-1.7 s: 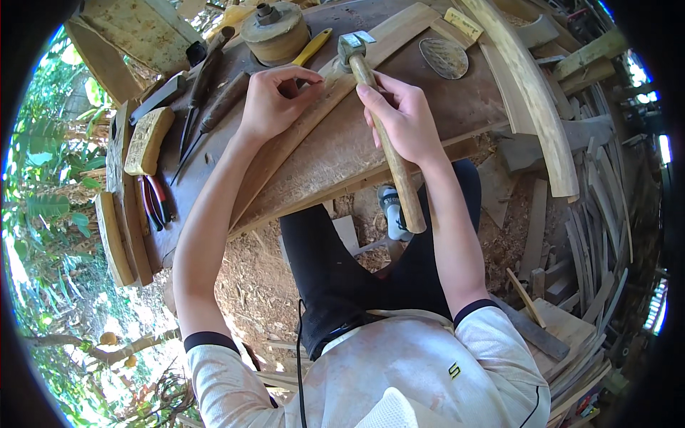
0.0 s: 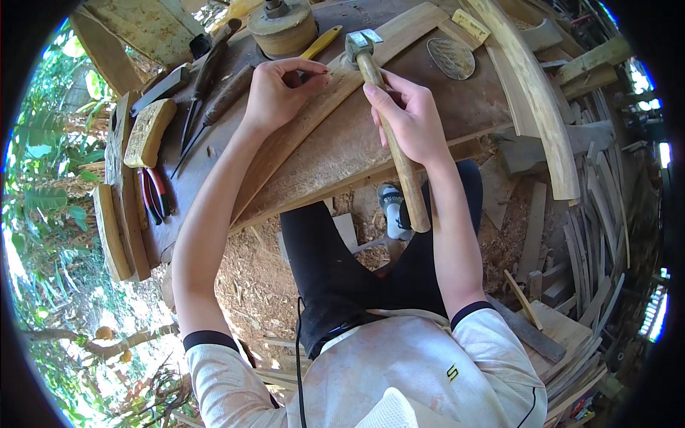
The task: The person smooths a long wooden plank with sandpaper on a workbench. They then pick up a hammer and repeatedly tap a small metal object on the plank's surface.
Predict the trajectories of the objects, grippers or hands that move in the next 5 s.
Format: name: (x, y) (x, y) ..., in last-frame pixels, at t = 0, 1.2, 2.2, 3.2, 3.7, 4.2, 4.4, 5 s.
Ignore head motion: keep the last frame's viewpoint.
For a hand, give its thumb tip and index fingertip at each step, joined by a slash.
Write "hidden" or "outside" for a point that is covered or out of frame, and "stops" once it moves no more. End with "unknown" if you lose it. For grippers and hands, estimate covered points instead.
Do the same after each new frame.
claw hammer with wooden handle: (387, 124) (372, 135) (382, 132) (380, 133) stops
left hand: (323, 79)/(324, 67) (327, 81)/(318, 48) (326, 84)/(326, 74) (324, 80)/(323, 72) (325, 80)/(325, 72) (324, 81)/(324, 73) (327, 79)/(326, 55) (326, 83)/(318, 36)
right hand: (368, 86)/(357, 80) (354, 92)/(338, 85) (364, 85)/(353, 92) (361, 89)/(350, 92) (359, 91)/(349, 91) (359, 91)/(348, 89) (361, 88)/(350, 88) (358, 87)/(341, 85)

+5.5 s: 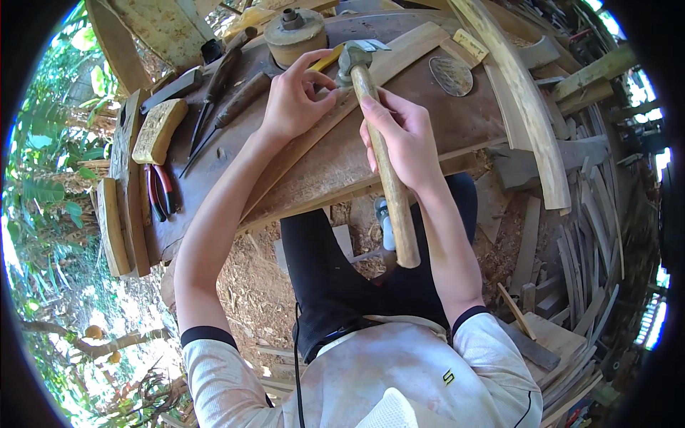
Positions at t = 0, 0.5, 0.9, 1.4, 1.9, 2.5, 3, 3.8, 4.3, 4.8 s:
left hand: (334, 96)/(330, 53) (333, 96)/(331, 52) (333, 94)/(335, 86) (327, 85)/(328, 77) (331, 91)/(332, 82) (333, 92)/(332, 80) (332, 92)/(312, 90) (334, 93)/(312, 91) (334, 94)/(337, 82) (332, 90)/(331, 83)
right hand: (366, 98)/(351, 100) (369, 96)/(354, 100) (378, 95)/(364, 96) (366, 104)/(360, 96) unknown

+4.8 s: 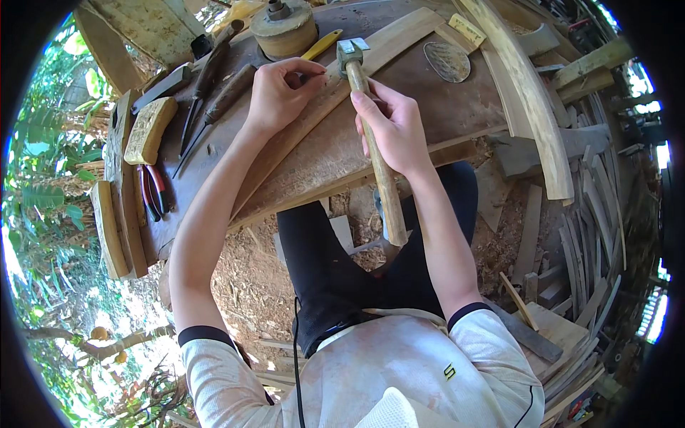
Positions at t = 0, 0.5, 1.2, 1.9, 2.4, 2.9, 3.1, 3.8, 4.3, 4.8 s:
left hand: (320, 80)/(319, 72) (319, 78)/(320, 70) (320, 78)/(321, 69) (320, 79)/(320, 69) (322, 79)/(321, 53) (323, 81)/(319, 45) (322, 80)/(317, 45) (321, 81)/(319, 48) (319, 85)/(322, 75) (317, 72)/(316, 66)

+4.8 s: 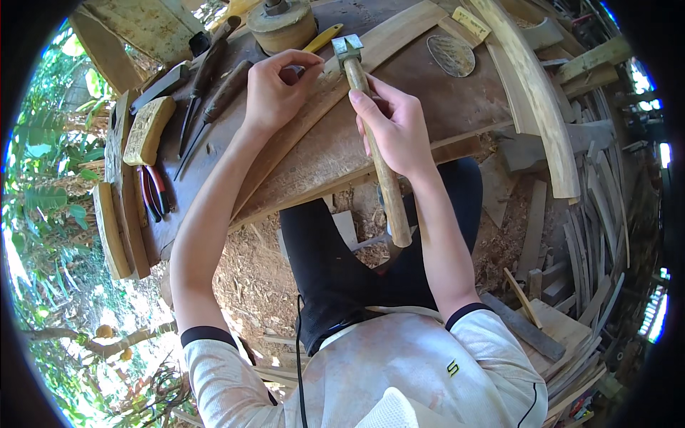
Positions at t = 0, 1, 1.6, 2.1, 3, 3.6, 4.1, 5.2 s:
left hand: (318, 67)/(316, 61) (322, 76)/(313, 63) (328, 74)/(303, 73) (326, 75)/(302, 74) (315, 73)/(317, 63) stops
right hand: (352, 93)/(344, 83) (354, 90)/(343, 81) (350, 82)/(334, 80) (352, 81)/(336, 83) (365, 82)/(353, 76) (362, 86)/(350, 81) stops

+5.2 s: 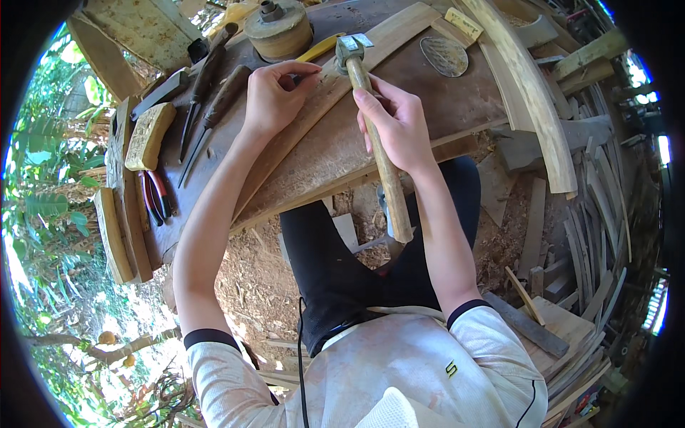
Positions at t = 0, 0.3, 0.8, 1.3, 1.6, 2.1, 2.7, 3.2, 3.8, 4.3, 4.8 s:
claw hammer with wooden handle: (377, 133) (378, 132) (366, 132) (360, 138) (358, 137) (368, 133) (365, 135) (365, 136) (367, 138) (372, 138) (363, 134)
left hand: (313, 79)/(315, 70) (316, 77)/(317, 58) (318, 78)/(316, 49) (318, 79)/(314, 46) (319, 81)/(314, 47) (317, 82)/(320, 71) (316, 76)/(319, 67) (315, 79)/(318, 69) (320, 78)/(309, 68) (320, 78)/(307, 73) (318, 80)/(305, 76)
right hand: (357, 90)/(345, 83) (357, 86)/(345, 80) (339, 85)/(327, 78) (337, 85)/(324, 86) (337, 87)/(324, 85) (355, 79)/(340, 76) (350, 87)/(336, 83) (350, 87)/(335, 82) (348, 93)/(332, 79) (353, 92)/(333, 81) (345, 91)/(330, 83)

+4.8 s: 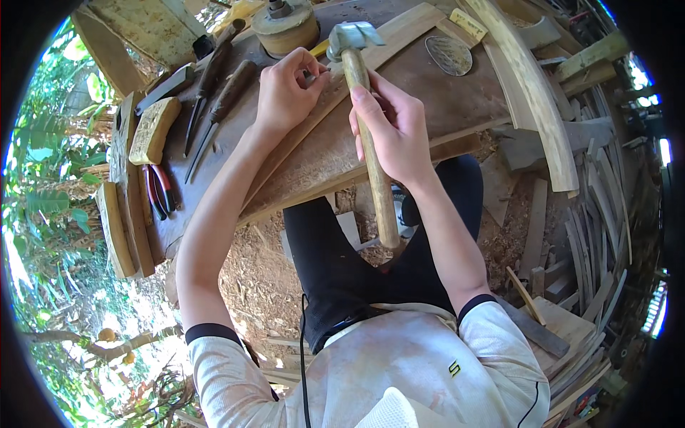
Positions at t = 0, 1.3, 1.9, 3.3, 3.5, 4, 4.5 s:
left hand: (325, 77)/(312, 72) (324, 75)/(325, 66) (324, 74)/(325, 65) (327, 73)/(323, 61) (325, 75)/(318, 63) (325, 77)/(311, 67) (329, 77)/(311, 68)

